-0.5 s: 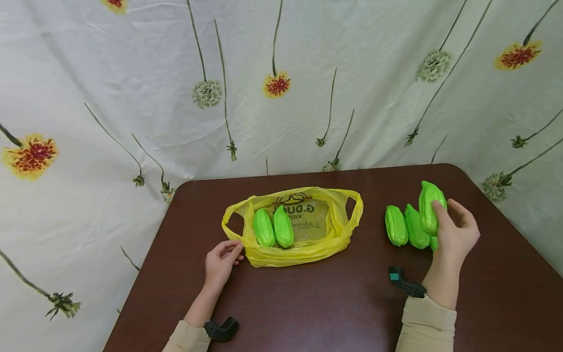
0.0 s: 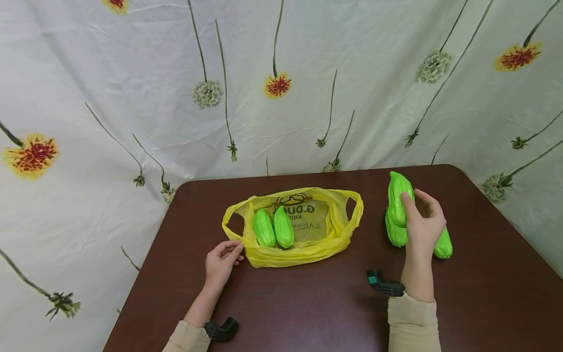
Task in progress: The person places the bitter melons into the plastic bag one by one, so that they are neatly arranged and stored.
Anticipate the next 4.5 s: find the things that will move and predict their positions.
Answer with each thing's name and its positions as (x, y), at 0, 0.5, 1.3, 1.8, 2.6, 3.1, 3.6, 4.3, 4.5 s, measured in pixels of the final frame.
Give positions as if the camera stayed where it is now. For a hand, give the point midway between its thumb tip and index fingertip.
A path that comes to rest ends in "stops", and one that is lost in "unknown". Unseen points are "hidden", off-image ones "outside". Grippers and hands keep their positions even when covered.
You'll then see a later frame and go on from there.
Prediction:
green bitter melon: (400, 198) (373, 195) (330, 203) (314, 210) (303, 222) (302, 225) stops
right hand: (397, 191) (370, 188) (326, 196) (309, 204) (296, 214) (295, 217) (293, 219) (296, 216) (300, 211)

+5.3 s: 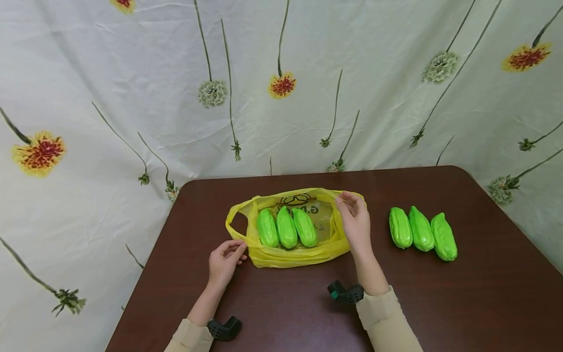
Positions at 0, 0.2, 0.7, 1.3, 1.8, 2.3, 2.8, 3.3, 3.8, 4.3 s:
right hand: (329, 196) (337, 194) (361, 189) (400, 189) (431, 198) (449, 210) (462, 225) (451, 230) (443, 233) (442, 234)

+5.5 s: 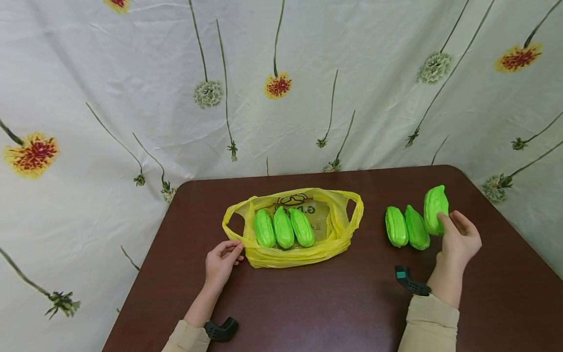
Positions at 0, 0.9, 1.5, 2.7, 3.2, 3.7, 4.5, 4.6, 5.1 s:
green bitter melon: (435, 210) (404, 191) (374, 187) (322, 202) (318, 208) (316, 214) (317, 219) (317, 219) (320, 222)
right hand: (434, 210) (402, 192) (373, 187) (318, 202) (313, 207) (310, 213) (310, 217) (310, 217) (317, 209)

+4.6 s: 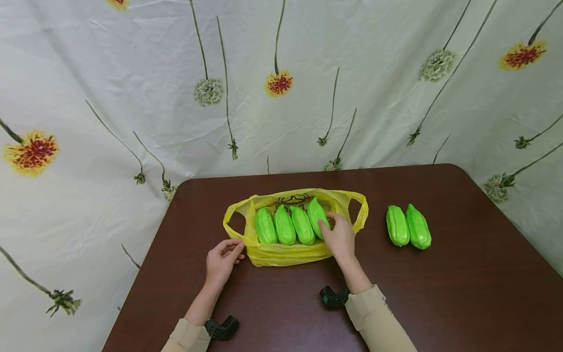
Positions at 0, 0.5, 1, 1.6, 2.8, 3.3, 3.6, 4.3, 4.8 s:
right hand: (311, 216) (318, 208) (335, 198) (362, 191) (402, 199) (411, 206) (412, 212) (417, 218) (417, 224)

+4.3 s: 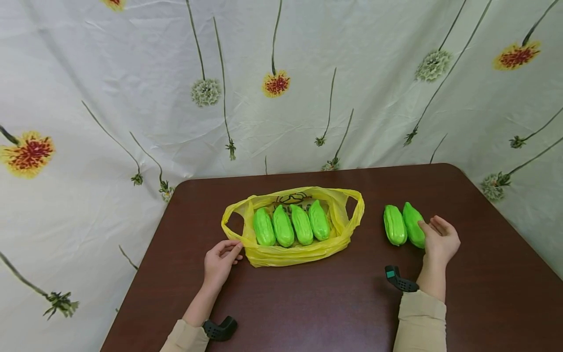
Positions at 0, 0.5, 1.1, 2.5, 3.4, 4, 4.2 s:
green bitter melon: (414, 226) (418, 224) (421, 221) (386, 189) (331, 190) (302, 202) (295, 207)
right hand: (414, 218) (414, 223) (418, 221) (383, 190) (330, 193) (300, 206) (291, 210)

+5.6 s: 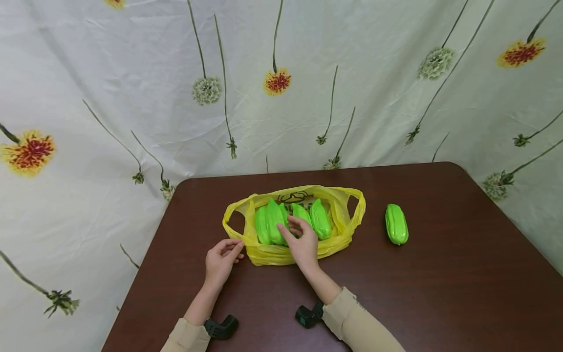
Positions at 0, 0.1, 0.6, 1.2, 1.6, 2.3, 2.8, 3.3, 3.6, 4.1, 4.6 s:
right hand: (272, 221) (272, 221) (280, 214) (298, 202) (314, 195) (346, 187) (365, 187) (383, 191) (393, 196) (395, 203) (393, 208)

